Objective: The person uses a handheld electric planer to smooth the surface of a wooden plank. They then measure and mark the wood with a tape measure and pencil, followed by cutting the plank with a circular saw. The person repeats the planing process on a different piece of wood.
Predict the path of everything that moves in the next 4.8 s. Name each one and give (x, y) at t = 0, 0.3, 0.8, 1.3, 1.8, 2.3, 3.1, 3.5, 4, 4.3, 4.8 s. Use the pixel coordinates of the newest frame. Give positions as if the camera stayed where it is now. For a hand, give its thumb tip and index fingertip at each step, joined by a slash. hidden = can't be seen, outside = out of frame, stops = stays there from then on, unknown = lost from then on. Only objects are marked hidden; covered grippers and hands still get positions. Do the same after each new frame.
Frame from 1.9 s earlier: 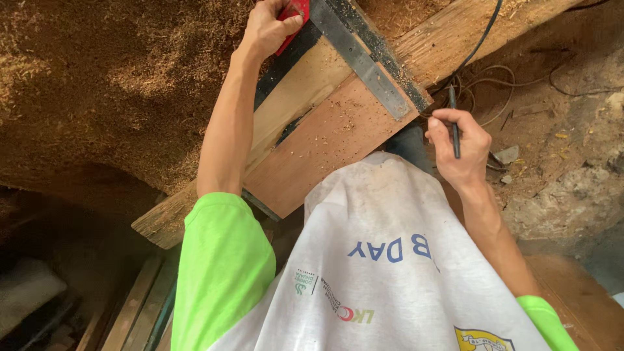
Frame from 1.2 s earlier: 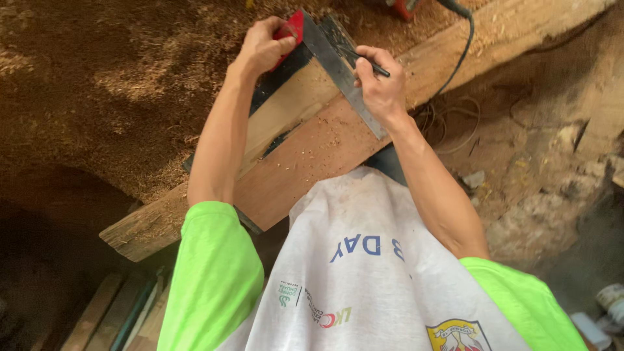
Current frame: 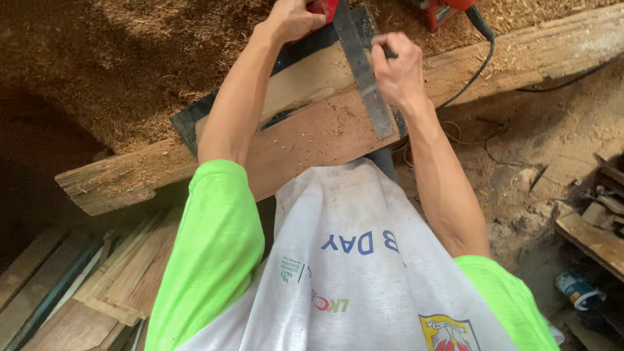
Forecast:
steel try square with red handle: (357, 57) (356, 57) outside outside stops
black marking pen: (386, 52) (421, 86) outside outside stops
wide wooden panel with dark edges: (293, 112) (293, 112) (293, 112) (293, 112) (290, 112) (292, 103) (291, 99) (296, 106) (303, 114) (305, 109) (305, 109)
narrow wooden board with dark edges: hidden hidden hidden outside outside (467, 83) (379, 154) (379, 146) stops
red electric planer: (444, 10) (444, 10) (444, 10) (444, 10) (444, 10) (444, 10) (444, 10) (444, 10) outside outside outside
left hand: (322, 22)/(316, 14) (319, 21)/(318, 11) (288, 81)/(264, 59) (288, 81)/(263, 63) (286, 68)/(259, 47) (307, 30)/(285, 43) (295, 32)/(272, 15) (339, 93)/(323, 62) (369, 119)/(341, 112) (469, 93)/(463, 84) (572, 42)/(565, 41)
right hand: (378, 45)/(375, 45) (406, 81)/(407, 73) outside outside outside (483, 145)/(487, 125) (404, 151)/(413, 129) (456, 83)/(463, 71) outside outside outside

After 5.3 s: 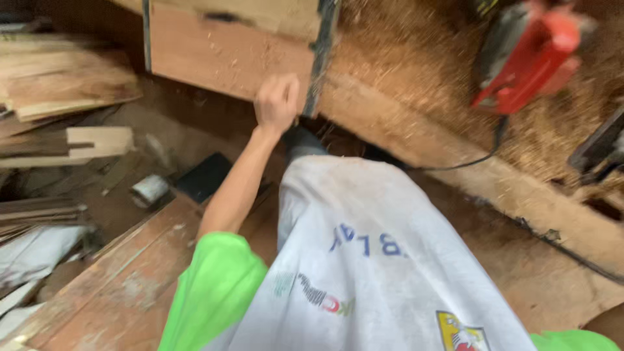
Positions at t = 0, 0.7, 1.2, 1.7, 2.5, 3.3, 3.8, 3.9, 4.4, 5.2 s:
wide wooden panel with dark edges: (239, 34) (261, 44) (267, 27) stops
red and silver circular saw: (603, 146) (323, 191) (279, 160) (275, 154) (277, 152) (278, 146) (280, 140) (280, 139) (282, 135) (285, 121)
left hand: (293, 83)/(293, 81) (268, 72)/(264, 34) (272, 75)/(270, 32) (268, 91)/(272, 33) (267, 87)/(270, 33) (268, 89)/(269, 34) (268, 87)/(269, 33) (268, 86)/(270, 33) (269, 78)/(270, 35) (261, 68)/(269, 41)
right hand: (596, 114)/(616, 98) (280, 202)/(302, 194) (230, 171)/(249, 166) (226, 167)/(245, 163) (226, 165)/(248, 158) (229, 157)/(245, 155) (228, 152)/(245, 148) (229, 152)/(245, 147) (230, 146)/(245, 142) (229, 131)/(247, 126)

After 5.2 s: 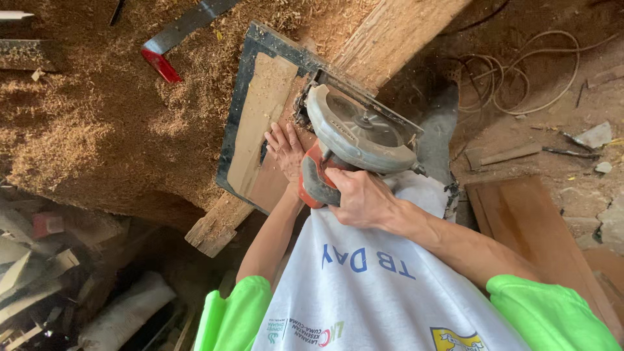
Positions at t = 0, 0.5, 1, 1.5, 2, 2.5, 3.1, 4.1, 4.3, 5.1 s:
red and silver circular saw: (353, 138) (344, 131) (337, 126) (334, 125) (334, 124) (322, 117) (312, 114) (293, 105) (291, 103) (274, 93)
left hand: (311, 142)/(289, 124) (314, 142)/(289, 125) (315, 145)/(290, 125) (311, 144)/(291, 125) (315, 144)/(291, 123) (306, 141)/(287, 124) (281, 140)/(263, 133) (270, 136)/(269, 132) (269, 136)/(271, 133) (258, 129)/(265, 130)
right hand: (329, 201)/(331, 181) (320, 194)/(322, 176) (314, 190)/(314, 170) (309, 188)/(308, 166) (306, 185)/(306, 166) (297, 183)/(299, 163) (288, 179)/(290, 156) (274, 167)/(272, 147) (272, 166)/(270, 146) (254, 151)/(253, 136)

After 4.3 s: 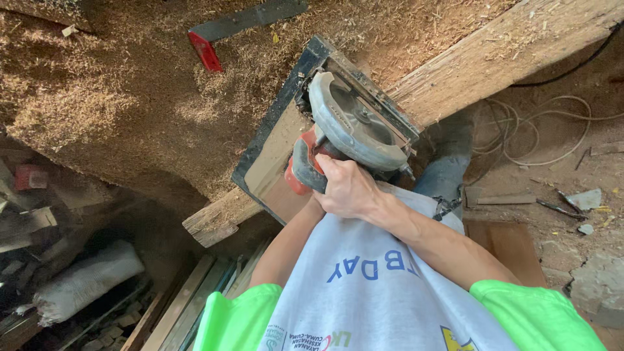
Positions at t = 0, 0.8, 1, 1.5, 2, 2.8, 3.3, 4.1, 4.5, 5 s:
wide wooden panel with dark edges: (302, 138) (302, 138) (302, 138) (302, 138) (302, 138) (302, 138) (302, 138) (302, 138) (302, 138) (305, 161)
red and silver circular saw: (349, 132) (334, 118) (330, 115) (322, 107) (314, 99) (296, 92) (288, 89) (267, 88) (238, 96) (235, 133)
left hand: (318, 157)/(321, 155) (308, 148)/(315, 150) (305, 146)/(313, 149) (309, 145)/(310, 151) (299, 140)/(304, 141) (307, 141)/(305, 147) (348, 160)/(333, 145) (359, 170)/(328, 140) (363, 170)/(325, 137) (350, 159)/(313, 148)
right hand: (315, 188)/(318, 168) (302, 170)/(305, 156) (300, 168)/(303, 154) (294, 162)/(296, 148) (291, 160)/(292, 146) (279, 154)/(280, 136) (270, 145)/(274, 130) (254, 135)/(256, 112) (244, 127)/(243, 101) (304, 126)/(274, 92)

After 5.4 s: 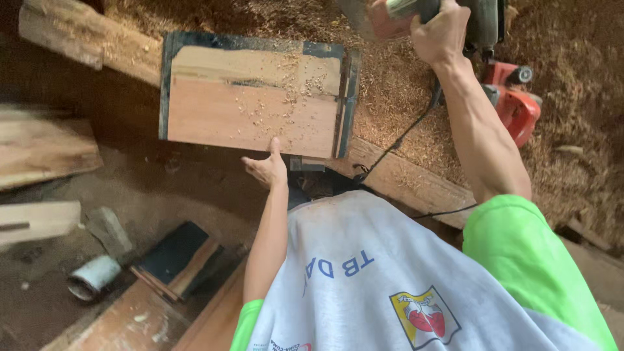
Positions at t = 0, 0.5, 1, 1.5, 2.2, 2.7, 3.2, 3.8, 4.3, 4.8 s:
wide wooden panel with dark edges: (255, 96) (256, 97) (257, 95) (245, 94) (291, 108) (291, 114) (275, 109) (276, 114) stops
red and silver circular saw: (444, 18) (434, 19) (428, 31) stops
thin dark wood offcut strip: (348, 103) (348, 103) (347, 88) hidden hidden hidden hidden hidden hidden hidden
yellow and black tape measure: (461, 77) (461, 77) (461, 77) (461, 77) (461, 77) (461, 77) (461, 77) (461, 77) (461, 77) (413, 100)
left hand: (276, 140)/(241, 158) (266, 132)/(260, 153) (237, 122)/(245, 125) (212, 113)/(229, 109) (287, 73)/(278, 42) (283, 112)/(272, 78) (312, 123)/(302, 92) (315, 121)/(306, 87) (317, 121)/(310, 88) (344, 153)/(335, 127)
right hand: (419, 12)/outside (415, 35)/(430, 6) (352, 108)/(361, 110) (330, 74)/(355, 53) (322, 154)/(324, 148) (355, 147)/(378, 147) (339, 127)/(370, 123) outside (466, 85)/(452, 93) (447, 79)/(474, 80)

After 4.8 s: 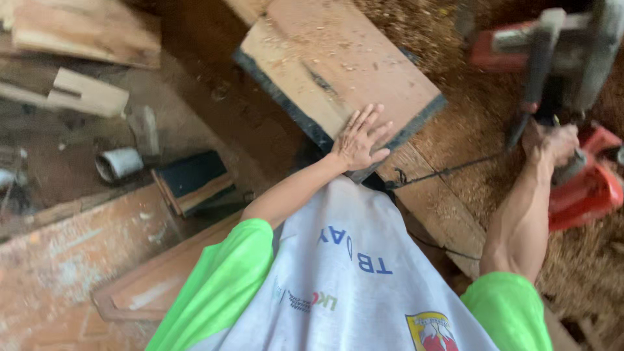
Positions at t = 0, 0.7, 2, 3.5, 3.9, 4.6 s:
black marking pen: hidden hidden (405, 146) (392, 156) (376, 151) (375, 151)
yellow and black tape measure: (486, 131) (383, 135) (400, 163) hidden (391, 170) (391, 170)
left hand: (384, 151)/(388, 122) (392, 100)/(397, 133) (262, 16)/(260, 26) (364, 122)/(359, 116) stops
right hand: (530, 120)/(560, 132) (363, 141)/(388, 116) (389, 172)/(411, 167) (382, 141)/(379, 139) (367, 137)/(372, 136) (367, 137)/(371, 135)

